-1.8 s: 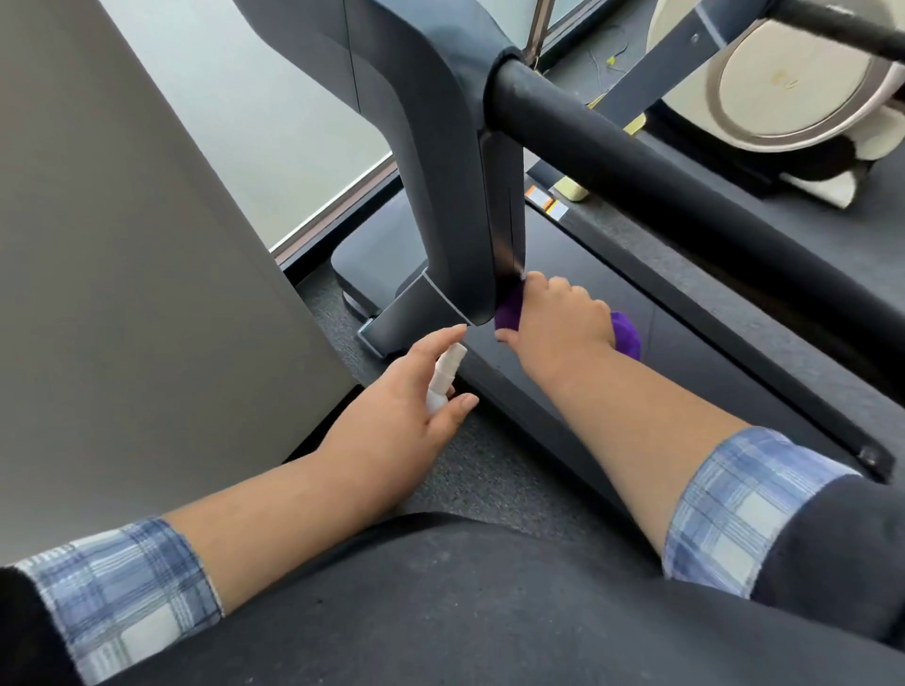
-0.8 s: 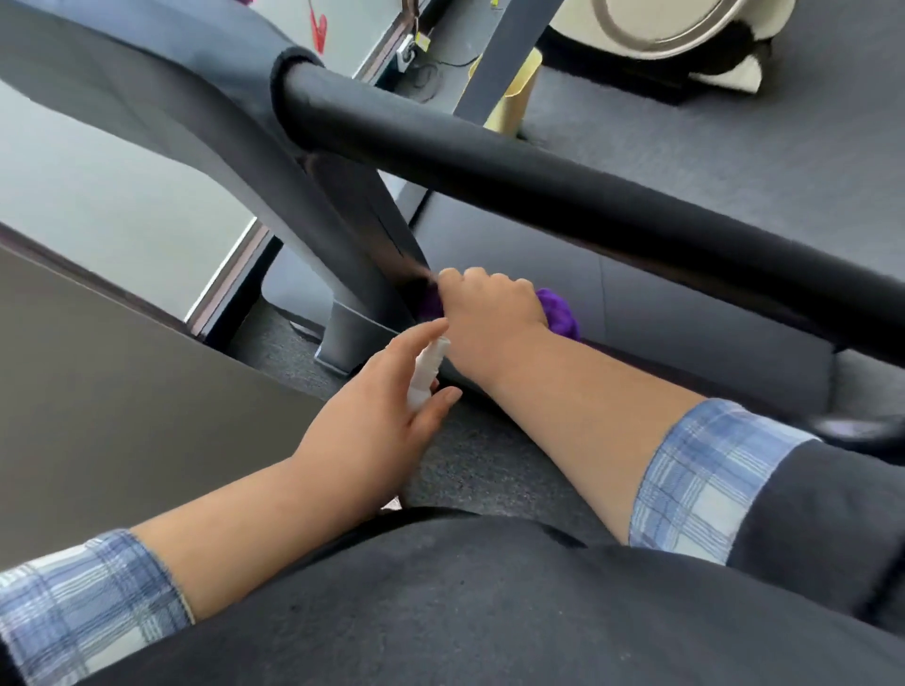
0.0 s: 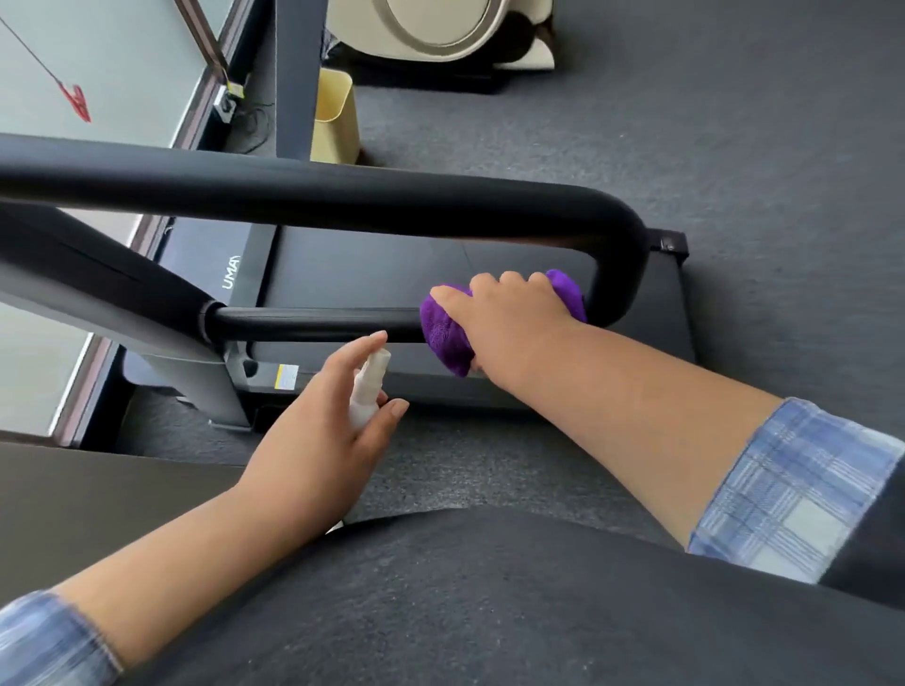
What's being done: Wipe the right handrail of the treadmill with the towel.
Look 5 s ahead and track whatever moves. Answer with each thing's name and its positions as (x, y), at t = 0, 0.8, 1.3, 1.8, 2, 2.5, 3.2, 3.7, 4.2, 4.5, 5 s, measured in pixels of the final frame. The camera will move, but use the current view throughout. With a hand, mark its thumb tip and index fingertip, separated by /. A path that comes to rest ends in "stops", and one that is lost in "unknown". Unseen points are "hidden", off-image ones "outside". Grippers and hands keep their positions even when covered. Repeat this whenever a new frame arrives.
purple towel: (498, 317) (531, 318) (507, 315) (446, 271) (501, 276) (388, 312) (426, 311) (499, 300) (367, 321) (413, 285) (414, 318)
small white spray bottle: (363, 405) (366, 400) (271, 393) (196, 408) (210, 408) (188, 409) (184, 401) (199, 403) (208, 408) (220, 405) (194, 401)
left hand: (400, 410)/(384, 339) (404, 407)/(386, 337) (315, 405)/(303, 334) (240, 429)/(244, 346) (250, 431)/(252, 346) (234, 424)/(232, 345) (227, 410)/(219, 338) (247, 415)/(232, 344) (259, 421)/(250, 352) (258, 418)/(256, 343) (233, 413)/(225, 339)
right hand: (476, 355)/(443, 282) (479, 351)/(468, 274) (430, 351)/(449, 283) (459, 307)/(426, 231) (501, 306)/(486, 247) (328, 330)/(342, 289) (400, 346)/(389, 295) (492, 333)/(479, 272) (316, 354)/(298, 297) (415, 312)/(406, 237) (391, 285)/(402, 285)

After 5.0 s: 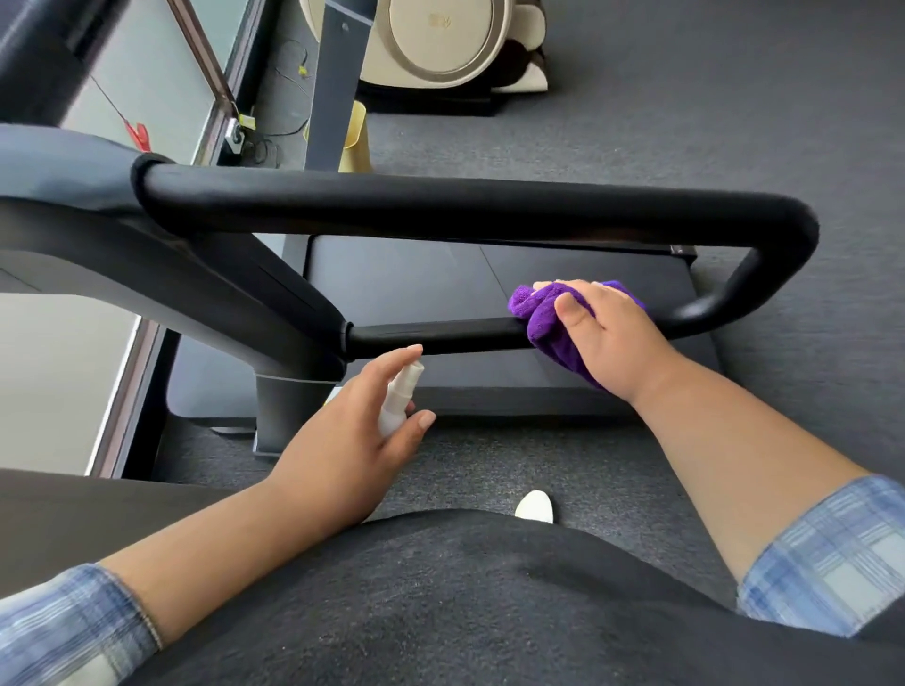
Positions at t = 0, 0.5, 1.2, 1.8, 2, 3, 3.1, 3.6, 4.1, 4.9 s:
purple towel: (563, 322) (569, 319) (474, 325) (408, 339) (374, 343) (496, 323) (538, 319) (619, 322) (540, 321) (474, 323)
small white spray bottle: (393, 412) (368, 405) (410, 395) (325, 405) (308, 413) (368, 407) (413, 412) (574, 448) (460, 459) (377, 435)
left hand: (427, 421)/(417, 350) (405, 413)/(390, 345) (448, 410)/(441, 341) (363, 413)/(345, 346) (346, 418)/(328, 350) (409, 417)/(402, 341) (452, 420)/(446, 345) (604, 450)/(596, 383) (493, 449)/(466, 391) (418, 441)/(401, 375)
right hand: (553, 292)/(535, 293) (497, 366)/(517, 306) (438, 366)/(434, 276) (392, 367)/(392, 301) (358, 367)/(368, 309) (431, 354)/(448, 325) (472, 353)/(489, 323) (594, 365)/(590, 305) (493, 367)/(501, 315) (413, 355)/(424, 325)

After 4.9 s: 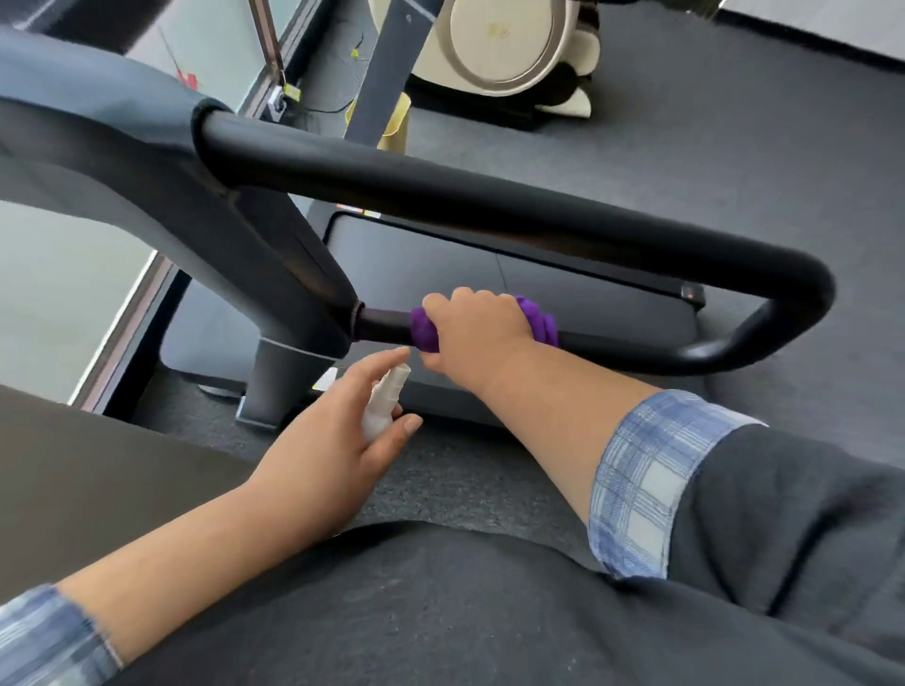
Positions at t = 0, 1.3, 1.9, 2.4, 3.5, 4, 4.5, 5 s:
purple towel: (486, 325) (524, 328) (462, 328) (454, 322) (634, 345) (686, 361) (603, 414) outside
small white spray bottle: (378, 413) (376, 433) (296, 422) (295, 413) (639, 448) (707, 478) (634, 500) (557, 484)
left hand: (415, 427)/(412, 359) (414, 437)/(409, 372) (335, 433)/(336, 362) (333, 426)/(335, 360) (672, 462)/(663, 395) (729, 488)/(741, 424) (656, 508)/(680, 439) (580, 495)/(624, 432)
right hand: (421, 345)/(438, 318) (424, 345)/(448, 300) (424, 371)/(441, 305) (362, 337)/(374, 301) (606, 376)/(584, 311) (634, 415)/(613, 364) (614, 442)/(581, 382) (880, 352)/outside

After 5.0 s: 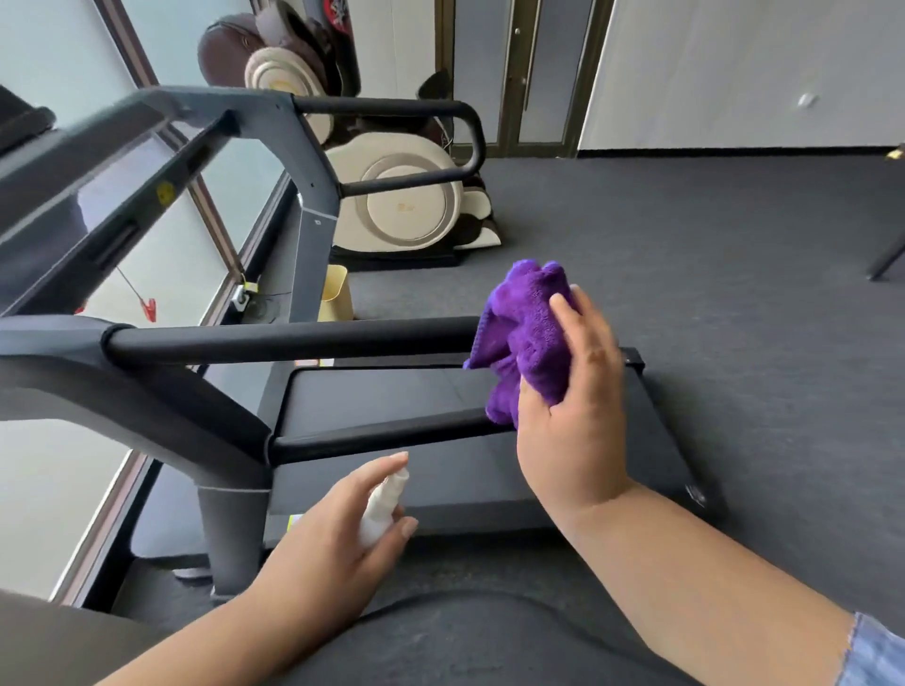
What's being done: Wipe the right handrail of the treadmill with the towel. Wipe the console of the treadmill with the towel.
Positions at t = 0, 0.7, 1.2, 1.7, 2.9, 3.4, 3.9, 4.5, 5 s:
purple towel: (523, 337) (452, 463) (637, 461) (807, 364) (557, 235) (530, 112) (458, 88) (280, 101) (129, 55)
small white spray bottle: (376, 521) (350, 531) (595, 469) (725, 356) (552, 268) (518, 115) (460, 106) (248, 107) (116, 58)
left hand: (412, 530)/(408, 464) (385, 556)/(390, 477) (633, 487)/(621, 421) (739, 352)/(739, 309) (550, 264)/(531, 238) (513, 126)/(498, 85) (452, 114)/(424, 73) (257, 116)/(201, 74) (137, 66)/(75, 30)
right hand: (532, 364)/(558, 300) (457, 467)/(462, 411) (643, 422)/(631, 410) (820, 324)/(791, 325) (546, 212)/(536, 219) (517, 87)/(500, 105) (438, 58)/(421, 81) (247, 81)/(237, 97) (92, 38)/(75, 43)

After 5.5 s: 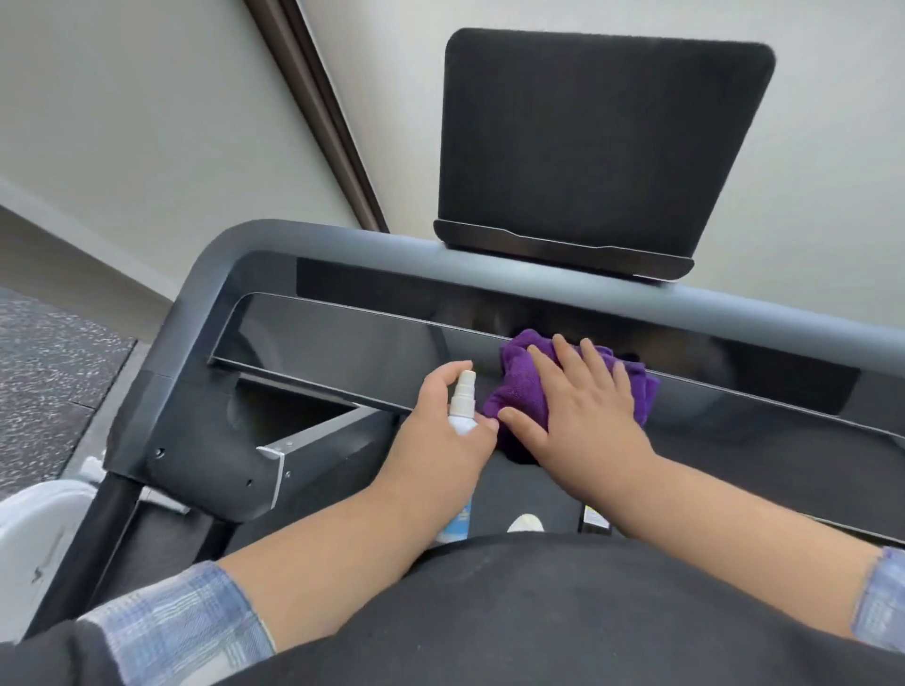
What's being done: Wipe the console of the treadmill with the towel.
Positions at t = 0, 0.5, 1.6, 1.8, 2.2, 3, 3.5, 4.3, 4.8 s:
purple towel: (568, 389) (433, 358) (339, 354) (326, 344) (292, 352) (273, 339) (305, 343) (447, 392) (471, 387)
small white spray bottle: (461, 424) (293, 436) (166, 416) (142, 418) (131, 421) (113, 431) (138, 440) (260, 434) (338, 443)
left hand: (493, 414)/(480, 364) (331, 429)/(310, 375) (207, 415)/(175, 359) (182, 417)/(153, 360) (174, 424)/(143, 364) (150, 434)/(135, 373) (184, 443)/(146, 385) (298, 450)/(290, 387) (372, 464)/(386, 407)
right hand: (502, 404)/(533, 350) (348, 403)/(398, 317) (285, 408)/(314, 311) (268, 392)/(295, 301) (245, 402)/(261, 320) (229, 379)/(229, 307) (247, 388)/(273, 305) (359, 392)/(396, 329) (396, 412)/(430, 356)

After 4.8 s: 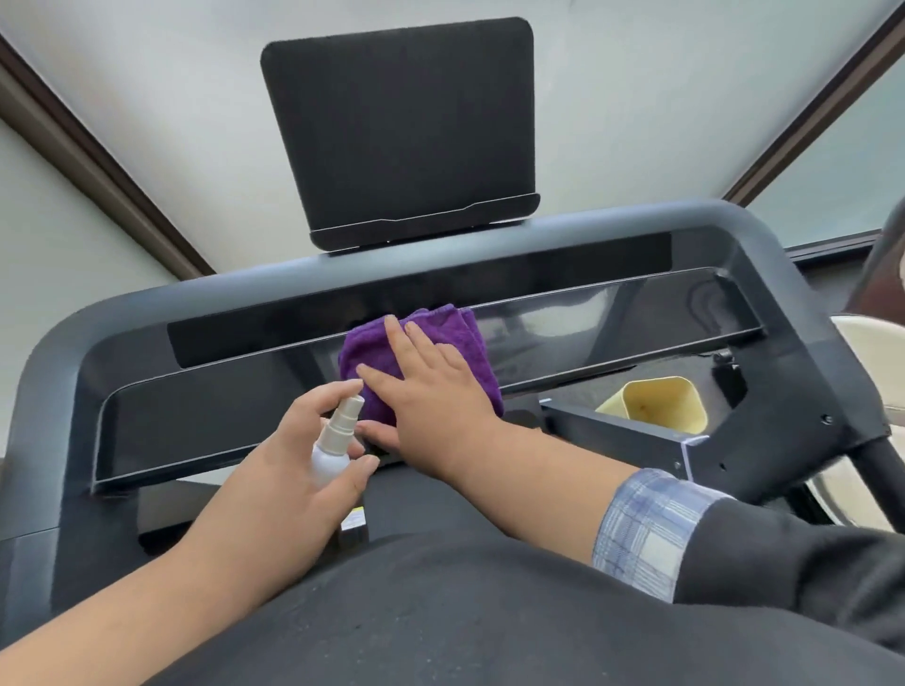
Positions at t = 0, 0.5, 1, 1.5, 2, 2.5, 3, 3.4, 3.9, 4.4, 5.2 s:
purple towel: (419, 368) (542, 336) (569, 327) (672, 312) (675, 309) (690, 306) (700, 306) (594, 325) (415, 357) (237, 391) (221, 456)
small white spray bottle: (330, 458) (502, 393) (584, 386) (640, 372) (671, 382) (648, 380) (645, 388) (546, 432) (325, 518) (96, 636) (74, 534)
left hand: (370, 468)/(366, 394) (531, 407)/(532, 334) (602, 399)/(609, 327) (654, 389)/(668, 319) (681, 404)/(709, 329) (658, 401)/(686, 328) (660, 406)/(678, 331) (565, 441)/(570, 365) (364, 508)/(344, 438) (171, 606)/(97, 548) (124, 509)/(66, 455)
right hand: (359, 423)/(365, 359) (512, 372)/(506, 315) (527, 364)/(518, 314) (634, 334)/(627, 282) (642, 342)/(627, 288) (650, 329)/(642, 278) (657, 326)/(652, 276) (540, 353)/(547, 291) (338, 405)/(372, 322) (147, 497)/(186, 364) (211, 537)/(148, 477)

